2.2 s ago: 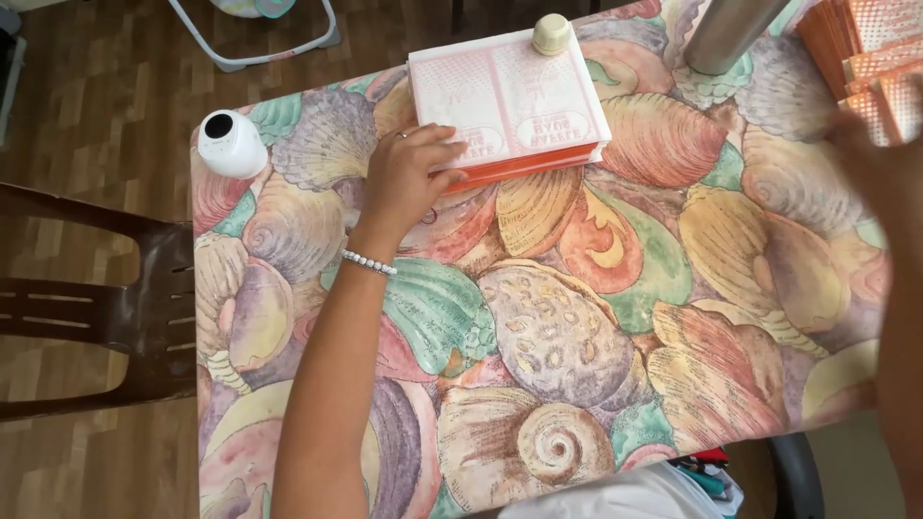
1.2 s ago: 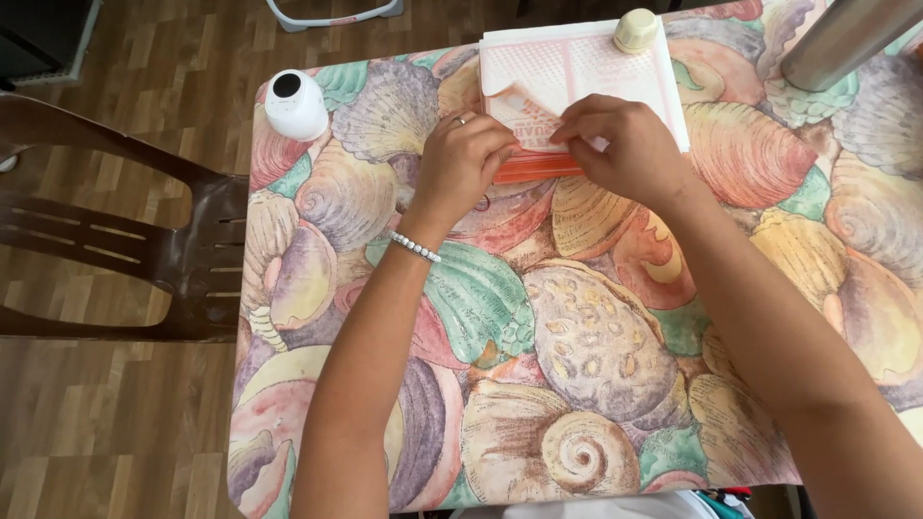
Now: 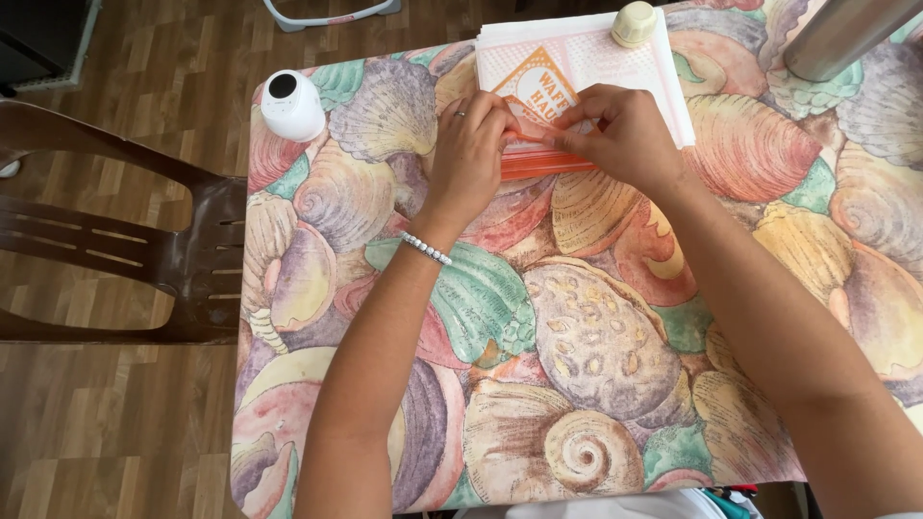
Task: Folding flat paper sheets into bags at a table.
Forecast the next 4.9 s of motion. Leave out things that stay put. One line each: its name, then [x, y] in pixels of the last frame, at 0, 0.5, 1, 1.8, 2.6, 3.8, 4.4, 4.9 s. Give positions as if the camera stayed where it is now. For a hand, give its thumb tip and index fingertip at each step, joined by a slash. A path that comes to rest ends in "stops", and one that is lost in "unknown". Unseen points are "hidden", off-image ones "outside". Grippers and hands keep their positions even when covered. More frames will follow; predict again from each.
printed Waffle Haus paper sheets: [581, 79] [579, 87] [552, 138] [585, 110] [632, 172] [618, 173] stops
small cream plastic cup: [635, 24] [635, 24] [601, 71] [642, 30] stops
left hand: [512, 126]/[513, 134] [509, 120]/[481, 89] [481, 110]/[486, 112] [487, 97]/[490, 81] [520, 173]/[522, 183] [521, 187]/[520, 186] [513, 186]/[517, 199] [515, 186]/[516, 163]
right hand: [548, 135]/[559, 128] [567, 114]/[568, 65] [545, 162]/[543, 116] [650, 94]/outside [702, 184]/[728, 139] [687, 184]/[702, 181] [685, 186]/[700, 181] [687, 183]/[716, 202]

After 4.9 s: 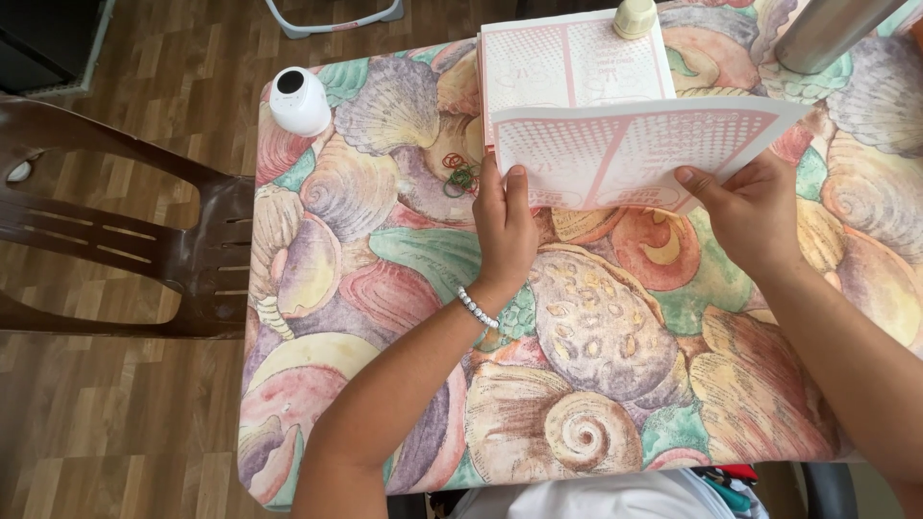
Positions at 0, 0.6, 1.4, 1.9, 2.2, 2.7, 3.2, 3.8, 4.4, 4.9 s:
printed Waffle Haus paper sheets: [616, 156] [611, 154] [628, 295] [619, 288] [618, 287] [615, 288] [592, 207] [575, 158] [580, 164] [566, 169]
left hand: [513, 171]/[515, 150] [522, 173]/[513, 142] [511, 226]/[505, 199] [518, 223]/[523, 219] [518, 223]/[524, 220] [517, 225]/[521, 222] [524, 190]/[532, 182] [479, 173]/[486, 155] [484, 181]/[485, 157] [483, 182]/[484, 161]
right hand: [681, 170]/[709, 187] [627, 159]/[674, 80] [592, 193]/[591, 197] [580, 212]/[578, 213] [580, 215]/[580, 214] [592, 220]/[593, 213] [640, 141]/[669, 98] [651, 173]/[656, 143] [637, 179]/[647, 163] [538, 147]/[560, 95]

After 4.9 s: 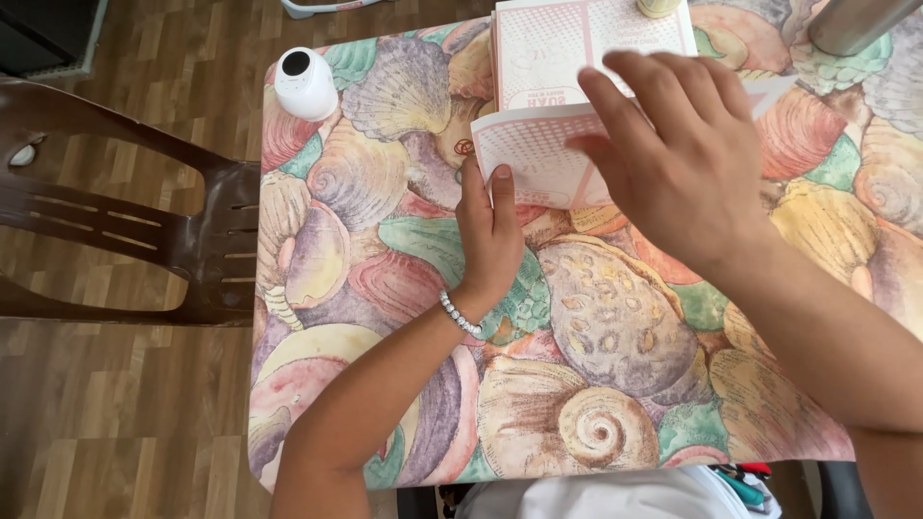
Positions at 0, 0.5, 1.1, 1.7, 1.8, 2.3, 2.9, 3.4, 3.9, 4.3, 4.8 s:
printed Waffle Haus paper sheets: [591, 156] [636, 265] [639, 289] [642, 294] stops
left hand: [502, 169]/[502, 147] [533, 261]/[530, 273] [539, 226]/[543, 215] [539, 232]/[544, 230] [541, 231]/[543, 231] [549, 239]/[553, 241] [544, 242]/[539, 254] [543, 238]/[543, 245] [558, 259]/[580, 233] [558, 264]/[572, 238] [560, 263]/[571, 237]
right hand: [567, 132]/[594, 75] [617, 155]/[620, 165] [599, 220]/[594, 216] [610, 220]/[607, 222] [613, 224]/[609, 226] [604, 239]/[607, 239] [605, 240]/[606, 239] [604, 242]/[590, 237] [613, 241]/[607, 243] [633, 233]/[634, 241] [652, 235]/[646, 240]

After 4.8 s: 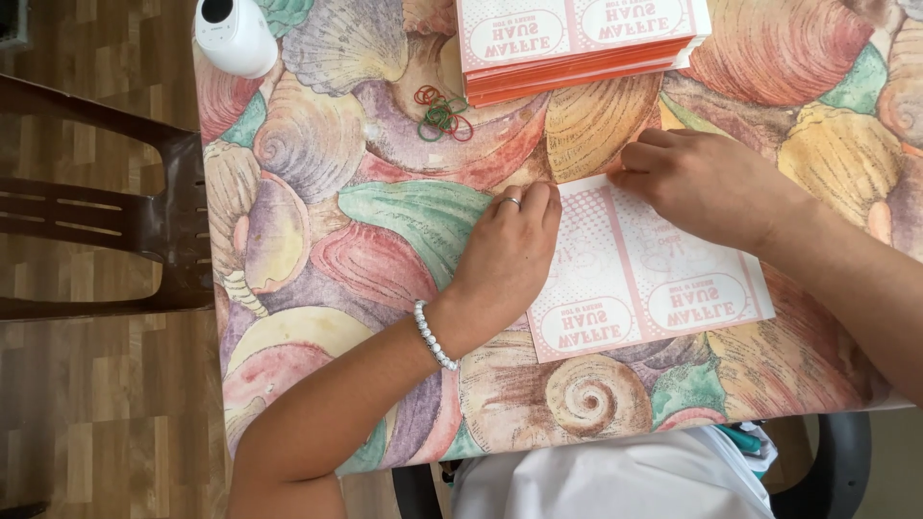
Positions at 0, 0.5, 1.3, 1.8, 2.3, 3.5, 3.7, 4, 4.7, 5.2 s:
printed Waffle Haus paper sheets: [629, 257] [626, 256] [625, 260] [621, 258] [621, 255] [623, 259] [628, 258] [626, 258] [657, 150] [617, 158]
left hand: [537, 223]/[549, 193] [543, 215]/[584, 178] [567, 217]/[600, 172] [570, 211]/[626, 166] [574, 214]/[619, 172] [537, 205]/[557, 191] [653, 200]/[621, 159] [629, 210]/[629, 170] [556, 167]/[555, 137] [548, 167]/[548, 132]
right hand: [640, 184]/[634, 190] [640, 185]/[614, 185] [691, 173]/[675, 182] [692, 173]/[667, 178] [752, 158]/[730, 168] [715, 166]/[706, 175] [730, 168]/[706, 156] [762, 140]/[735, 129] outside [504, 119]/[519, 46]

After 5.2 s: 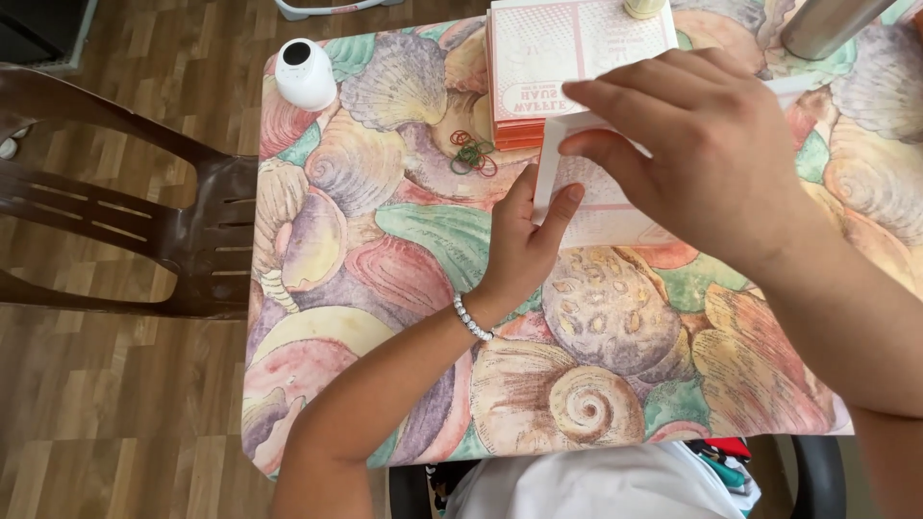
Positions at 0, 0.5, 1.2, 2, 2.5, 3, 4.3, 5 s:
printed Waffle Haus paper sheets: [635, 180] [608, 267] [594, 285] [595, 288] [595, 288] [594, 287] [600, 289] [604, 288]
left hand: [577, 188]/[575, 165] [556, 245]/[545, 230] [521, 248]/[510, 221] [522, 245]/[510, 206] [521, 246]/[509, 216] [523, 245]/[509, 216] [521, 244]/[546, 204] [534, 237]/[562, 203]
right hand: [560, 139]/[574, 91] [537, 153]/[539, 157] [519, 206]/[517, 197] [535, 216]/[535, 218] [550, 219]/[556, 223] [547, 219]/[558, 225] [610, 218]/[581, 209] [641, 215]/[617, 210]

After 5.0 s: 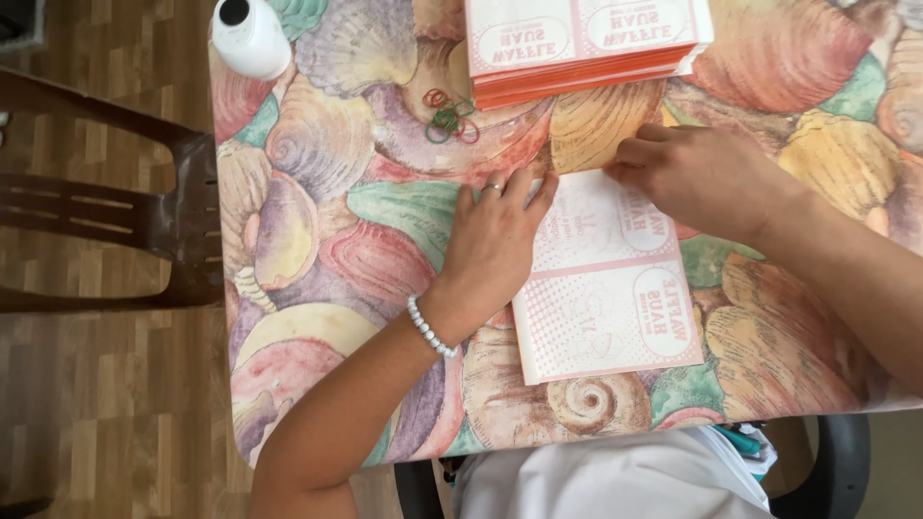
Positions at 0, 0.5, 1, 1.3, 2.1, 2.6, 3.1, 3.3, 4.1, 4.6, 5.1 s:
printed Waffle Haus paper sheets: [601, 271] [598, 272] [598, 270] [599, 269] [616, 164] [649, 158] [646, 176] [625, 187] [604, 161] [603, 162] [552, 210]
left hand: [519, 219]/[549, 177] [532, 213]/[560, 172] [532, 204]/[575, 173] [525, 207]/[555, 185] [534, 159]/[508, 120] [536, 170]/[549, 156] [517, 141]/[538, 129] [526, 144]/[532, 113] [542, 167]/[533, 133] [532, 162]/[523, 139] [522, 181]/[516, 175]
right hand: [644, 183]/[616, 178] [651, 181]/[604, 173] [681, 159]/[660, 169] [636, 182]/[617, 187] [673, 165]/[665, 125] [716, 150]/[715, 119] [735, 146]/[722, 142] [738, 173]/[725, 114] [599, 151]/[614, 94] [596, 155]/[608, 120] [603, 205]/[623, 163]

